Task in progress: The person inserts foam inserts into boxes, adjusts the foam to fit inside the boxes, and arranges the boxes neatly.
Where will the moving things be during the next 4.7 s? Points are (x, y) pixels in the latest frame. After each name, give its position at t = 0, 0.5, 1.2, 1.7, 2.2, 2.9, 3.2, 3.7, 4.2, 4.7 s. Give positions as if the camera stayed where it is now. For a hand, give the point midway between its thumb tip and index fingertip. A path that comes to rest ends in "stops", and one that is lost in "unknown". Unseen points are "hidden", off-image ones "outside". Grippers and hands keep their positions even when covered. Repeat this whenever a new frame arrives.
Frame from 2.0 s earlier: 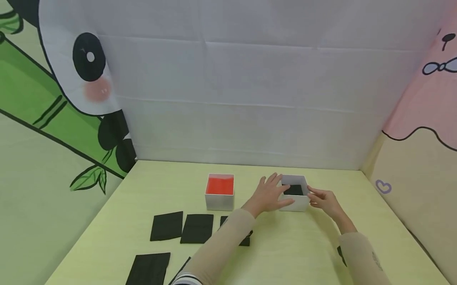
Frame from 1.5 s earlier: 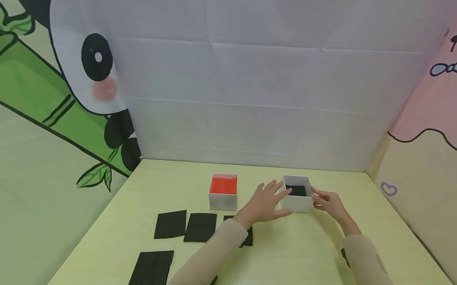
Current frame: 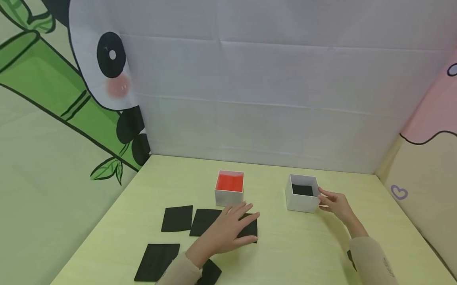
black foam square: (208, 272) (208, 272) (208, 272) (208, 272) (208, 272) (199, 273) (199, 272) (202, 264) (212, 256) (227, 244)
left hand: (252, 225) (237, 235) (218, 257) (207, 264) (201, 273) (201, 274) (201, 273) (201, 251) (209, 245) (216, 237)

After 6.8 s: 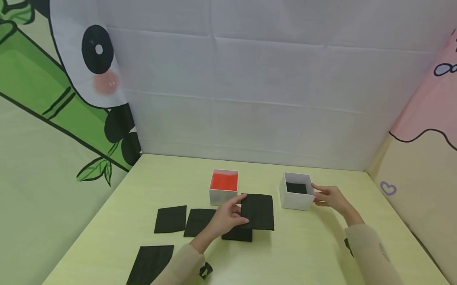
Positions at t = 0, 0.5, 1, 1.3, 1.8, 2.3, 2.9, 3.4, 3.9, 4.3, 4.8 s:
black foam square: (257, 211) (263, 204) (269, 200) (273, 196) (280, 191) (283, 183) (290, 178) (294, 179) (298, 179) stops
left hand: (241, 206) (247, 199) (254, 195) (257, 193) (265, 187) (269, 180) (275, 175) (280, 175) (281, 174) (282, 176) (283, 181)

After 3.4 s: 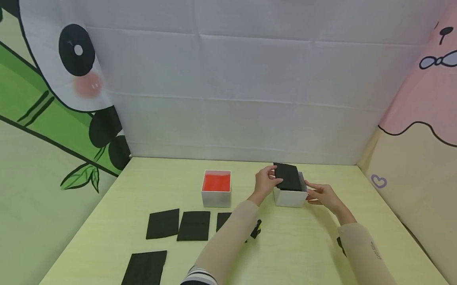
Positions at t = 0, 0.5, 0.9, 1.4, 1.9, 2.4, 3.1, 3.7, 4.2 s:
left hand: (273, 173) (274, 172) (275, 174) (276, 179) (281, 182) (287, 189) (287, 191) (294, 188) (295, 186)

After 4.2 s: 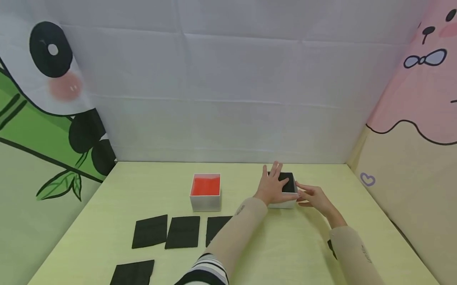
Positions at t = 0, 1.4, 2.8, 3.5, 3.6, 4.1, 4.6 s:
left hand: (286, 186) (279, 184) (274, 190) (276, 183) (275, 183) (270, 188) (267, 196)

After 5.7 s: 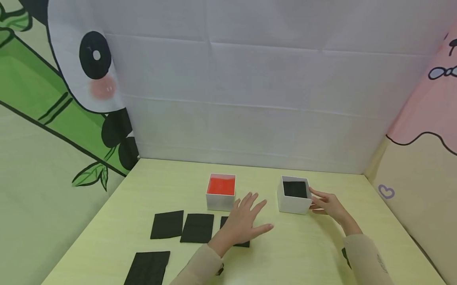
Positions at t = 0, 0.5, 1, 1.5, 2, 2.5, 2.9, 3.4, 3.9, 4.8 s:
left hand: (263, 211) (256, 223) (247, 230) (236, 233) (219, 239) (203, 240) (188, 245) (167, 250) (152, 262) (146, 273)

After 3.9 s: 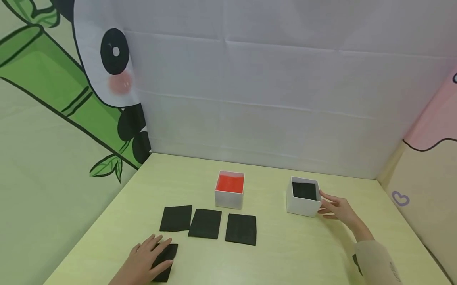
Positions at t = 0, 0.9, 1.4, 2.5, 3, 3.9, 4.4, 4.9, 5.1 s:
black foam square: (163, 260) (163, 260) (159, 263) (158, 264) (156, 260) (174, 247) (190, 242) (208, 232) (213, 231)
left hand: (167, 251) (161, 262) (157, 257) (151, 253) (148, 241) (164, 231) (181, 228) (194, 226) (200, 227)

